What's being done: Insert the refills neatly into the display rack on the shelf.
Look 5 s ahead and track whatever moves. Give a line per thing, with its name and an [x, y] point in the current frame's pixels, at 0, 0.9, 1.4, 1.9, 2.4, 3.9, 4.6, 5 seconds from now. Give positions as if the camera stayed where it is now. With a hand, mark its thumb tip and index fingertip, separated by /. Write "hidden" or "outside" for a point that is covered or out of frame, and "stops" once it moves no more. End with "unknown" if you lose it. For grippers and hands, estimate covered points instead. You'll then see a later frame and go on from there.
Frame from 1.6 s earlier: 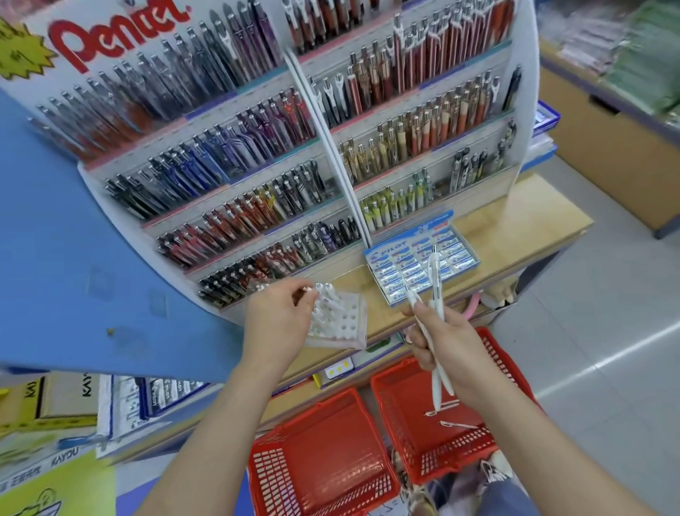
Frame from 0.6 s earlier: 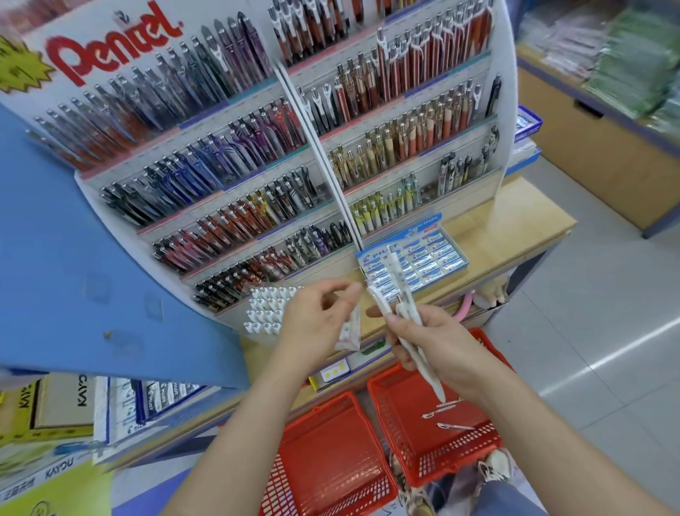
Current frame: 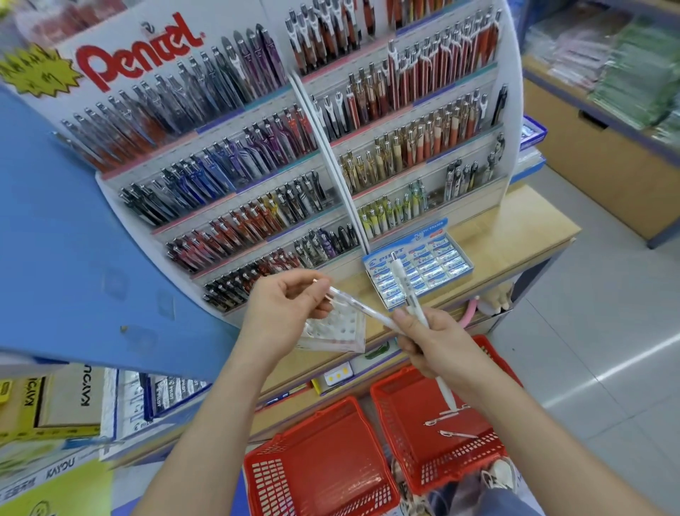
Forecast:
white pen: [359, 306] [333, 295] [338, 293] hidden hidden hidden hidden hidden
white pen: [410, 298] [437, 336] [419, 337] [373, 312] [353, 301] hidden hidden hidden
white pen: [441, 381] [434, 305] [412, 311] [437, 389] [413, 349] [387, 306] [312, 303] [322, 313]
left hand: [322, 284]/[330, 280] [342, 281]/[340, 283] [351, 279]/[339, 277] [357, 288]/[358, 291] [303, 288]/[308, 284] [344, 283]/[343, 288] [297, 283]/[299, 282] [324, 304]/[322, 307]
right hand: [395, 307]/[395, 332] [427, 314]/[404, 308] [416, 313]/[385, 324] [380, 321]/[362, 320] [387, 317]/[377, 315] [393, 315]/[379, 313] [369, 335]/[366, 336] [354, 333]/[355, 334]

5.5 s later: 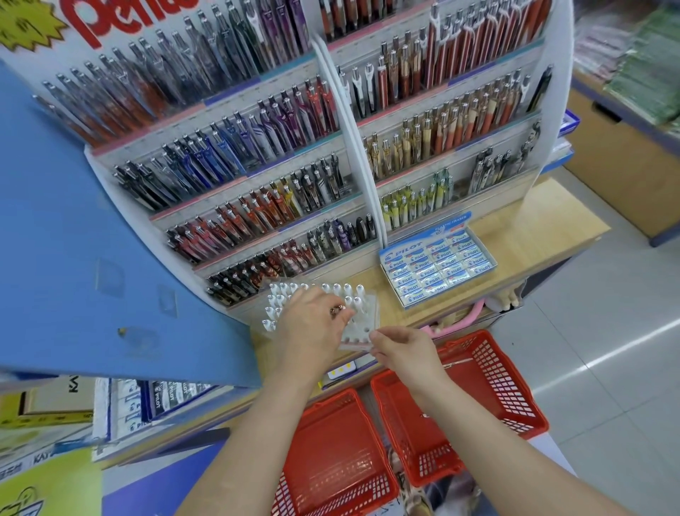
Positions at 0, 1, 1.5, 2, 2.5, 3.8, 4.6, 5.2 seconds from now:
white pen: [437, 412] [437, 412] [437, 412] [451, 415] [427, 395] [485, 377] [328, 333] [329, 314]
white pen: [454, 426] [454, 426] [454, 426] [454, 426] [435, 392] [538, 348] [466, 338] [431, 334]
white pen: [456, 403] [456, 403] [456, 403] [451, 405] [449, 367] [556, 342] [485, 383] [455, 360]
white pen: [457, 363] [457, 363] [457, 363] [457, 363] [450, 371] [571, 346] [493, 342] [453, 324]
left hand: [351, 306]/[344, 305] [418, 362]/[430, 359] [442, 418]/[444, 417] [443, 426]/[445, 419] [426, 400]/[423, 395] [502, 387]/[507, 389] [285, 333]/[289, 326] [332, 307]/[329, 304]
right hand: [369, 330]/[370, 336] [522, 388]/[514, 378] [501, 407]/[491, 400] [456, 401]/[450, 394] [458, 369]/[451, 361] [511, 355]/[516, 369] [443, 324]/[438, 343] [428, 317]/[419, 330]

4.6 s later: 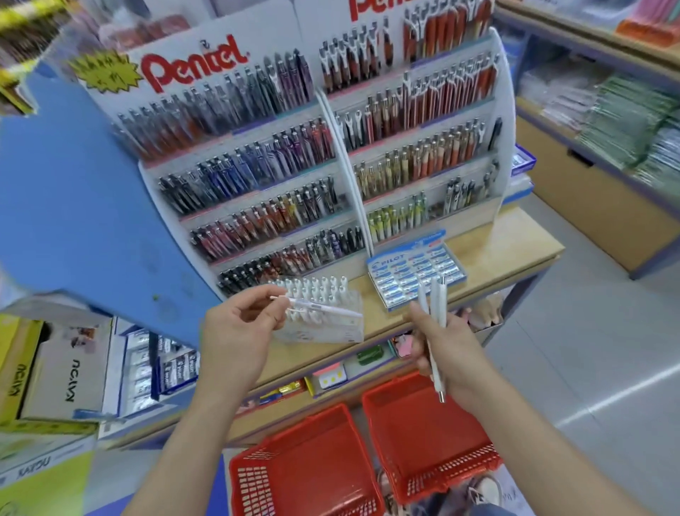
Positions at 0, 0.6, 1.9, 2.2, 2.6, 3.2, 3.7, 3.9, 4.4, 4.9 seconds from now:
white pen: [425, 314] [399, 313] [366, 299] [340, 290] [323, 292] [329, 304] hidden hidden hidden hidden
white pen: [437, 346] [420, 338] [423, 304] [405, 311] [406, 325] [409, 319] [396, 307] [390, 304] [371, 301] [329, 293]
white pen: [443, 314] [418, 307] [427, 311] [411, 318] [414, 326] [416, 325] [402, 317] [396, 317] [420, 305] [418, 317]
left hand: [282, 299]/[286, 293] [322, 295]/[320, 294] [355, 319]/[358, 306] [305, 291]/[307, 284] [322, 291]/[321, 292] [336, 304]/[331, 306] [368, 306]/[366, 329] [382, 323]/[393, 336] [338, 311]/[333, 299] [316, 278]/[317, 276]
right hand: [408, 304]/[405, 321] [401, 305]/[392, 315] [395, 283]/[397, 293] [380, 307]/[378, 302] [392, 304]/[379, 306] [392, 307]/[380, 309] [385, 300]/[364, 299] [379, 299]/[357, 297] [393, 289]/[390, 296] [402, 316]/[394, 302]

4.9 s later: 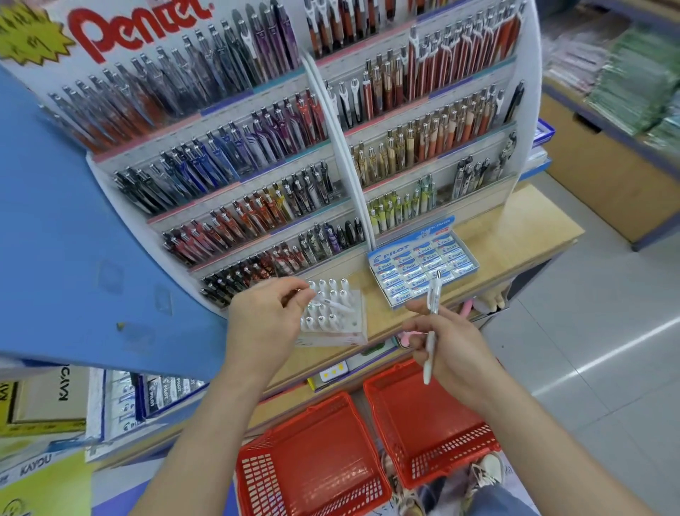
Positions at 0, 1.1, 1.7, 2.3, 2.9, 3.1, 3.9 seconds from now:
clear plastic pen rack: [327, 317] [327, 317] [327, 317] [327, 317] [327, 317] [327, 317] [280, 311]
white pen: [431, 327] [418, 319] [389, 318] [332, 313] [340, 317] [341, 318] hidden
left hand: [314, 290]/[314, 286] [351, 296]/[345, 299] [363, 292]/[367, 289] [326, 301]/[326, 301] [347, 310]/[342, 310] [354, 313]/[344, 310] [249, 317]/[263, 322]
right hand: [412, 325]/[403, 308] [411, 313]/[397, 313] [397, 319]/[388, 330] [383, 329]/[377, 324] [365, 335]/[360, 331] [363, 334]/[359, 328] [359, 316]/[357, 316]

